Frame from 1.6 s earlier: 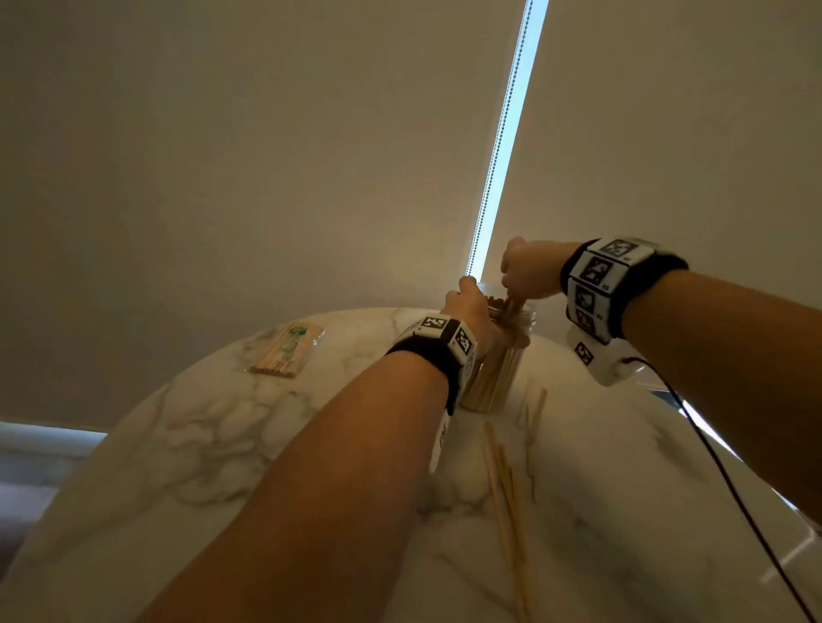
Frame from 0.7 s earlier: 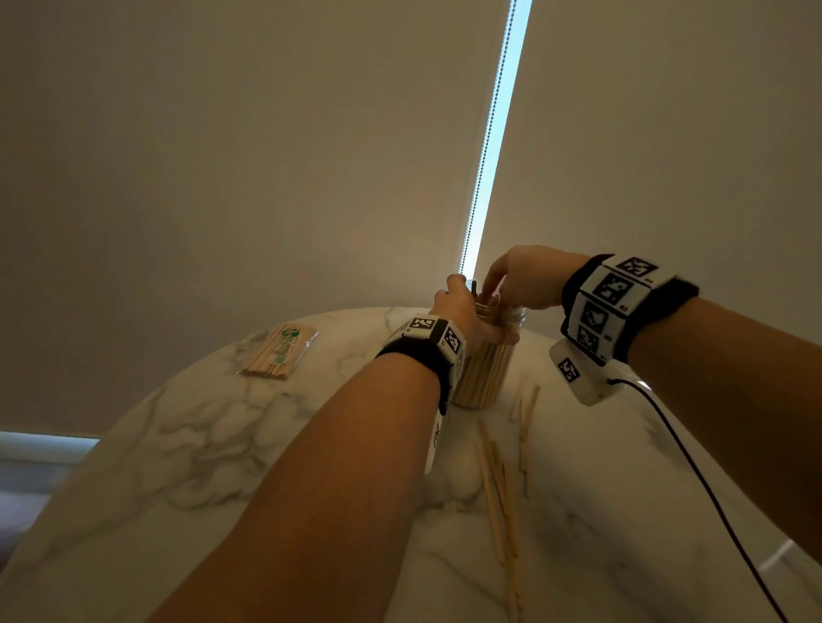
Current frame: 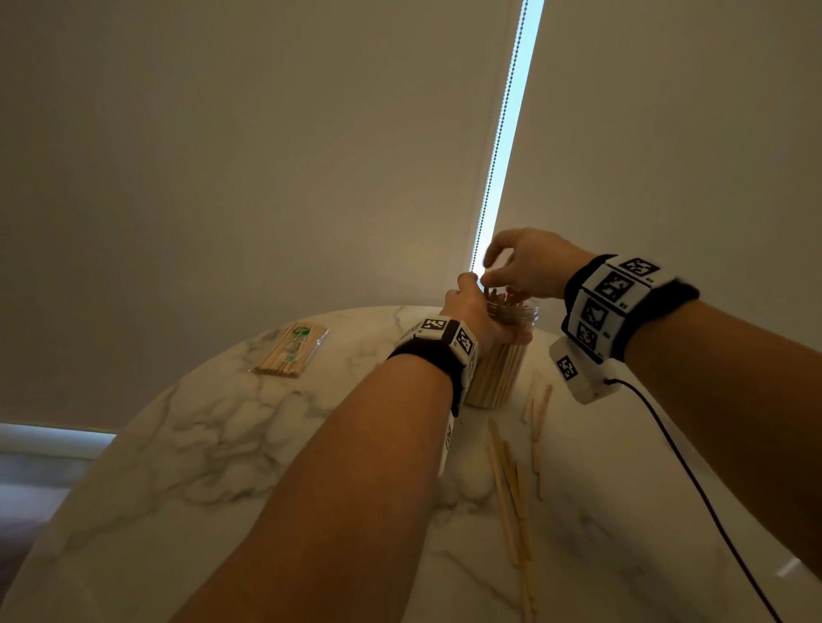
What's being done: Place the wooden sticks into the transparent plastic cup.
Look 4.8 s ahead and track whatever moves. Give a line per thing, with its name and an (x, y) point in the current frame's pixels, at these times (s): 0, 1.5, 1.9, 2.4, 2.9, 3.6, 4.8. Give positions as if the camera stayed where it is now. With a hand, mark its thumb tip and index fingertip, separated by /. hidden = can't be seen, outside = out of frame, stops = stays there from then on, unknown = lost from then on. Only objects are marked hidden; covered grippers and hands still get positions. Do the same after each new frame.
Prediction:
small bunch of wooden sticks: (514, 491) (521, 454) (479, 469) (502, 454) (454, 477) (474, 452) (496, 305)
left hand: (531, 338)/(475, 281) (509, 468)/(490, 464) (474, 483)/(467, 456) (505, 425)/(527, 446) (469, 415)/(486, 440) (471, 392)/(500, 407) (510, 304)/(526, 313)
right hand: (481, 278)/(487, 274) (561, 460)/(578, 473) (568, 525)/(583, 531) (536, 439)/(538, 439) (551, 512)/(584, 534) (552, 402)/(548, 415) (518, 323)/(509, 372)

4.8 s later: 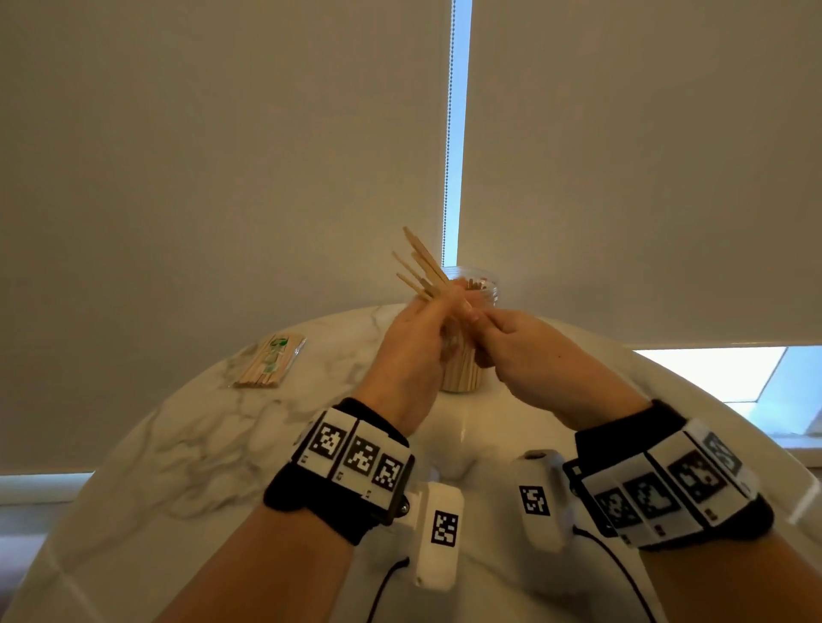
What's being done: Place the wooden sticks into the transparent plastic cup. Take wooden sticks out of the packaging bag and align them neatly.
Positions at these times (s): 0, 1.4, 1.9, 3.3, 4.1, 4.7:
small bunch of wooden sticks: (443, 289) (453, 337) (451, 323) (490, 275) (461, 291) hidden
left hand: (454, 287)/(474, 293) (475, 293)/(458, 325) (437, 275)/(428, 312) (516, 302)/(421, 256) (488, 320)/(428, 271) (449, 347)/(395, 292)
right hand: (464, 303)/(465, 352) (461, 317)/(476, 356) (476, 311)/(482, 325) (495, 242)/(496, 255) (459, 277)/(455, 287) (456, 251)/(457, 257)

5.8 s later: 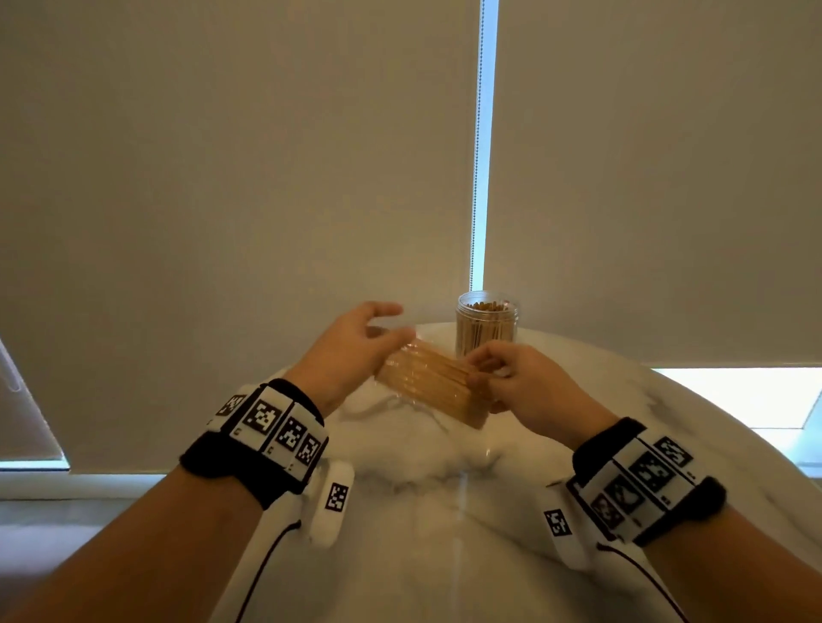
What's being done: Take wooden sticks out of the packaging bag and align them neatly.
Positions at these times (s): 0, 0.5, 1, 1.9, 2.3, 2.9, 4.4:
thick bundle of wooden sticks: (433, 380) (426, 330) (422, 336) (461, 371) (459, 368) (470, 356) (510, 350)
clear plastic packaging bag with green label: (430, 379) (426, 327) (421, 333) (446, 312) (427, 296) (438, 288) (409, 300)
left hand: (414, 329)/(406, 309) (443, 301)/(441, 301) (429, 307)/(432, 306) (443, 267)/(446, 267) (410, 258)/(429, 258) (434, 254)/(444, 273) (375, 284)/(374, 283)
right hand: (469, 374)/(461, 369) (466, 333)/(473, 341) (458, 354)/(451, 333) (466, 390)/(449, 403) (468, 379)/(452, 400) (479, 377)/(470, 385) (531, 362)/(521, 382)

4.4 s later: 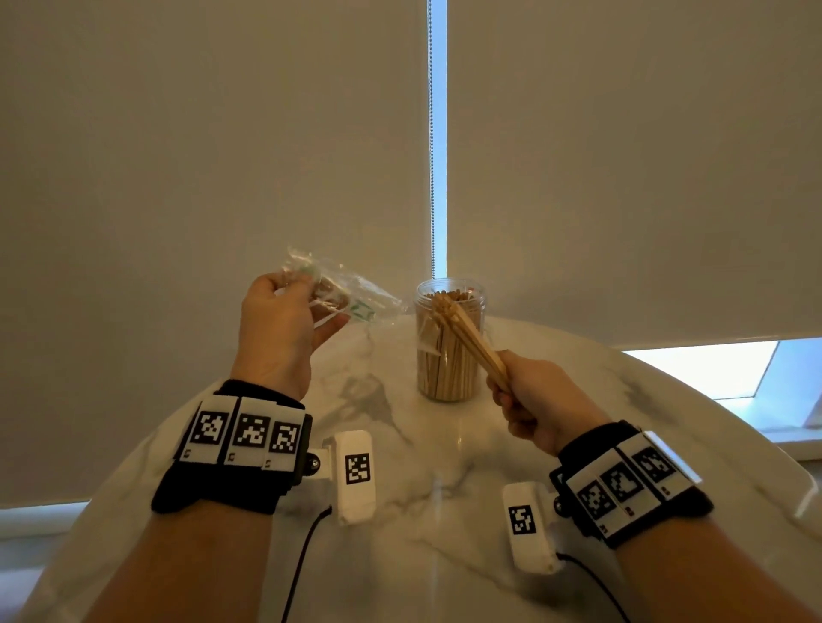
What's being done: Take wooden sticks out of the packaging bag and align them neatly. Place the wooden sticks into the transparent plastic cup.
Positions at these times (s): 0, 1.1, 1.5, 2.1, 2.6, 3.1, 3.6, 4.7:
thick bundle of wooden sticks: (477, 344) (462, 351) (460, 343) (447, 333) (446, 334) (466, 338) (509, 262) (461, 279)
clear plastic packaging bag with green label: (347, 293) (410, 488) stops
left hand: (309, 274)/(310, 274) (457, 299)/(456, 319) (418, 257)/(433, 286) (444, 299)/(434, 329) (446, 295)/(427, 324) (403, 289)/(426, 321) (484, 315)/(401, 274) (474, 334)/(425, 304)
right hand: (500, 357)/(491, 382) (482, 318)/(475, 371) (493, 306)/(494, 360) (465, 288)/(461, 337) (457, 288)/(471, 341) (490, 305)/(510, 362) (524, 230)/(546, 282) (445, 262)/(470, 239)

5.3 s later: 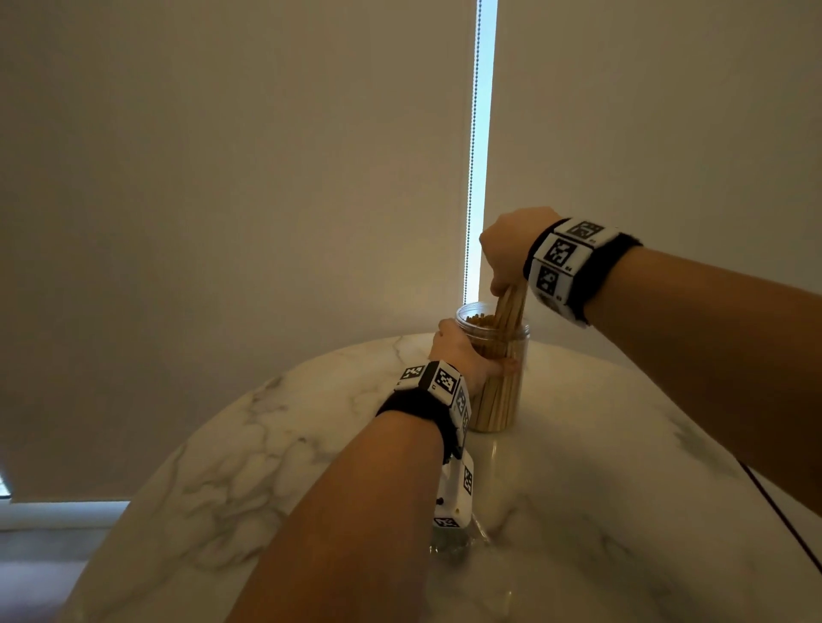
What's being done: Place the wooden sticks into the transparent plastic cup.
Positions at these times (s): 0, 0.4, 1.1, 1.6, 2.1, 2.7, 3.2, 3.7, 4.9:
thick bundle of wooden sticks: (510, 308) (514, 301) (511, 310) (516, 307) (507, 309) (506, 312) (505, 319) (503, 327) (501, 326)
right hand: (497, 287)/(516, 266) (494, 285)/(518, 263) (500, 269)/(513, 265) (496, 295)/(519, 271) (491, 279)/(505, 271) (482, 300)/(509, 278) (488, 304)/(505, 287) (493, 290)/(494, 296) (487, 301)/(499, 305)

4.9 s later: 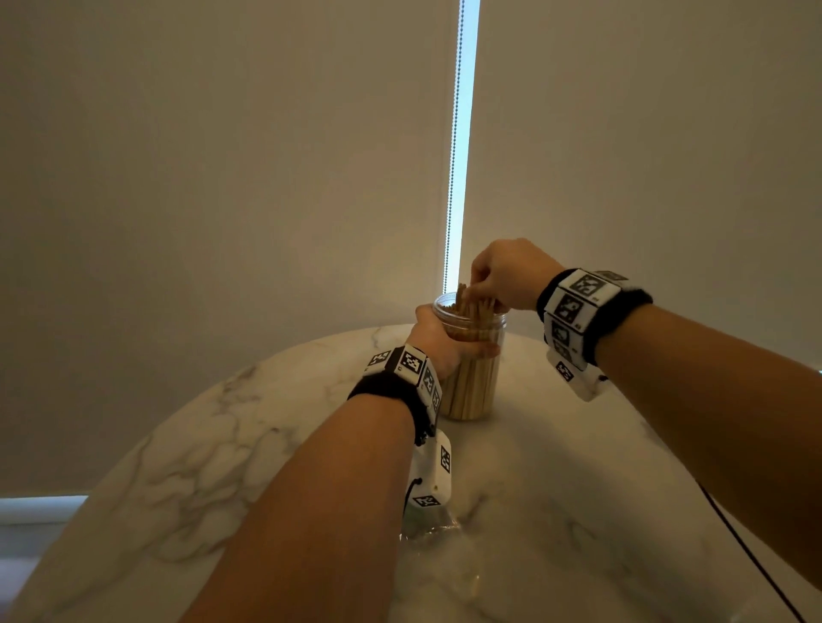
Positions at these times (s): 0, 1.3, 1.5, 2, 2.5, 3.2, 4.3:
thick bundle of wooden sticks: (477, 316) (473, 322) (470, 324) (471, 333) stops
right hand: (463, 291)/(476, 295) (452, 285)/(464, 281) (460, 290)/(451, 292) (458, 300)/(466, 307) (468, 295)/(463, 301) (473, 305)/(477, 302) (469, 290)/(468, 300)

